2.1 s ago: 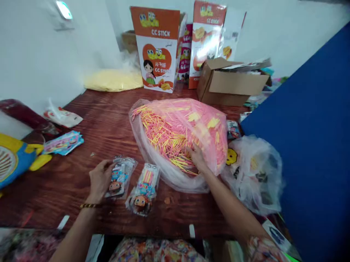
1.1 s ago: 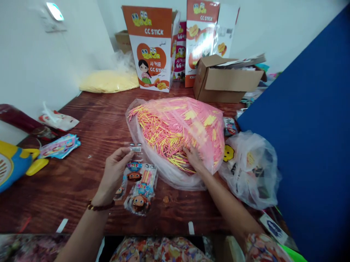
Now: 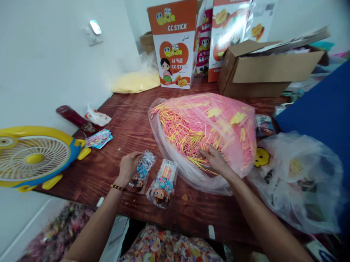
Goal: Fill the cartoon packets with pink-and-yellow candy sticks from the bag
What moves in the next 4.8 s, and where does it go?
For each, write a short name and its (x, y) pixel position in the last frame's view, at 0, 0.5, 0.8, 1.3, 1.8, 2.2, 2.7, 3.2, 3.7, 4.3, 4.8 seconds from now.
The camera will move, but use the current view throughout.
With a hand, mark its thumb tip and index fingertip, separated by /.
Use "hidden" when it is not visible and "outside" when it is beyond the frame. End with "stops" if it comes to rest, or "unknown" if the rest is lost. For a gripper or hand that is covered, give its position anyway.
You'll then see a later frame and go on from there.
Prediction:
clear cartoon packet: (142, 170) (165, 169) (168, 171) (180, 168) (182, 165) (187, 165) (189, 160) (184, 158) (184, 159) (184, 160) (184, 162)
bunch of pink-and-yellow candy sticks: (205, 148) (204, 145) (204, 143) (203, 139) (196, 148) (193, 155) (191, 152) (187, 148) (186, 149) (186, 153) (187, 153)
left hand: (142, 155)/(143, 155) (172, 155)/(168, 159) (180, 157)/(176, 165) (187, 154)/(185, 164) (188, 152)/(189, 159) (192, 150)/(194, 151) (190, 146)/(192, 144) (191, 153)/(188, 155) (190, 155)/(188, 154) (190, 159)/(186, 161) (190, 160)/(186, 163)
right hand: (199, 149)/(200, 151) (178, 148)/(179, 151) (183, 151)/(187, 155) (205, 132)/(196, 136) (197, 142)/(187, 143) (199, 137)/(190, 130) (198, 145)/(198, 149) (193, 139)/(195, 144) (187, 147)/(191, 151) (189, 141)/(192, 147) (194, 147)/(193, 149)

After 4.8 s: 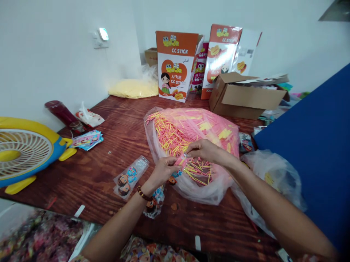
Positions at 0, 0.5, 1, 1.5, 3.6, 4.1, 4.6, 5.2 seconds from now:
clear cartoon packet: (177, 170) (178, 172) (156, 186) (158, 184) (167, 188) stops
clear cartoon packet: (132, 173) (132, 173) (132, 173) (132, 173) (130, 174) (128, 173) (126, 168) (124, 168)
bunch of pink-and-yellow candy sticks: (180, 162) (180, 162) (156, 176) (158, 180) (161, 181) stops
left hand: (184, 167)/(179, 170) (184, 166)/(182, 165) (158, 177)/(157, 177) (156, 183)/(153, 170) (132, 163)/(131, 163) (130, 162)/(130, 161) (130, 159)/(127, 160) (131, 159)/(128, 161)
right hand: (188, 155)/(187, 158) (200, 132)/(199, 135) (162, 171)/(165, 174) (183, 167)/(183, 170) unknown

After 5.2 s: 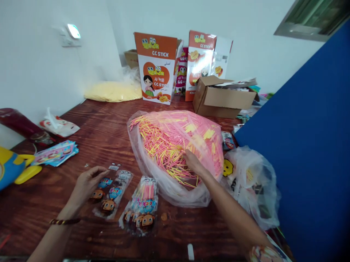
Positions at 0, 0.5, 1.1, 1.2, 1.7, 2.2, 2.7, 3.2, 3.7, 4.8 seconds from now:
clear cartoon packet: (104, 183) (112, 179) (156, 185) (157, 183) (158, 183) (165, 182) (167, 179) (169, 173) (171, 176) (168, 179)
bunch of pink-and-yellow candy sticks: hidden hidden hidden hidden hidden (186, 150) (172, 168) (172, 166) (172, 167) (170, 169)
left hand: (111, 172)/(109, 174) (115, 168)/(111, 169) (165, 171)/(160, 177) (164, 172)/(159, 178) (167, 171)/(160, 180) (170, 171)/(169, 178) (169, 169)/(170, 172) (170, 166)/(170, 164) (172, 172)/(169, 172) (171, 177)/(166, 182)

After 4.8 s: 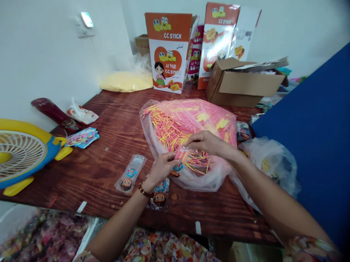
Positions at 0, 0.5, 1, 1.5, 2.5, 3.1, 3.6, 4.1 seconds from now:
clear cartoon packet: (179, 163) (178, 163) (171, 158) (163, 186) (169, 188) stops
bunch of pink-and-yellow candy sticks: (181, 155) (180, 155) (172, 151) (164, 177) (168, 179) stops
left hand: (182, 161)/(177, 165) (182, 160)/(179, 164) (176, 159)/(174, 156) (161, 189)/(160, 176) (163, 187)/(168, 177) (135, 164)/(129, 161) (133, 163)/(129, 160) (131, 160)/(128, 161)
right hand: (187, 147)/(187, 150) (186, 145)/(186, 146) (185, 146)/(185, 144) (169, 178)/(172, 181) (185, 151)/(184, 152) (190, 158)/(189, 155) (194, 149)/(193, 151) (193, 147)/(192, 146)

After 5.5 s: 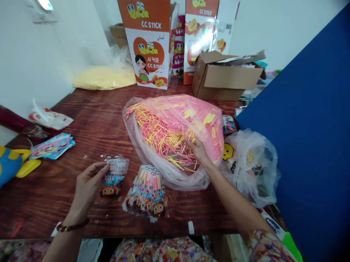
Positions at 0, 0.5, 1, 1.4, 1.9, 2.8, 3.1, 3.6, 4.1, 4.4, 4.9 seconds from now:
clear cartoon packet: (110, 177) (114, 176) (121, 177) (140, 178) (163, 171) (171, 168) (172, 165) (172, 162) (165, 157) (169, 154) (163, 149)
bunch of pink-and-yellow candy sticks: (191, 136) (191, 136) (190, 139) (190, 142) (184, 145) (188, 141) (182, 148) (177, 152) (172, 149) (174, 146) (167, 142)
left hand: (111, 167)/(109, 165) (116, 168)/(113, 166) (122, 169)/(118, 167) (145, 164)/(143, 166) (170, 159)/(167, 161) (173, 156)/(174, 161) (175, 153)/(177, 155) (175, 150)/(176, 152) (168, 147)/(171, 148) (167, 147)/(169, 147) (163, 139)/(166, 139)

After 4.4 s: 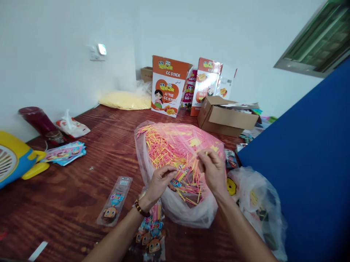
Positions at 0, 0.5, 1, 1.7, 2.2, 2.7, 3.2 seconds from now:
clear cartoon packet: (178, 180) (174, 175) (173, 180) (170, 181) (166, 183) (157, 221) (158, 229)
bunch of pink-and-yellow candy sticks: (182, 172) (176, 167) (175, 174) (173, 172) (167, 173) (158, 207) (158, 213)
left hand: (176, 173)/(177, 173) (173, 164)/(175, 164) (174, 168)/(176, 169) (176, 176)/(172, 179) (173, 182)/(170, 179) (155, 208)/(156, 201) (152, 226)/(162, 215)
right hand: (201, 153)/(200, 158) (197, 158)/(195, 165) (183, 167)/(184, 172) (178, 170)/(179, 170) (170, 174)/(176, 178) (161, 204)/(168, 210) (187, 179)/(186, 180)

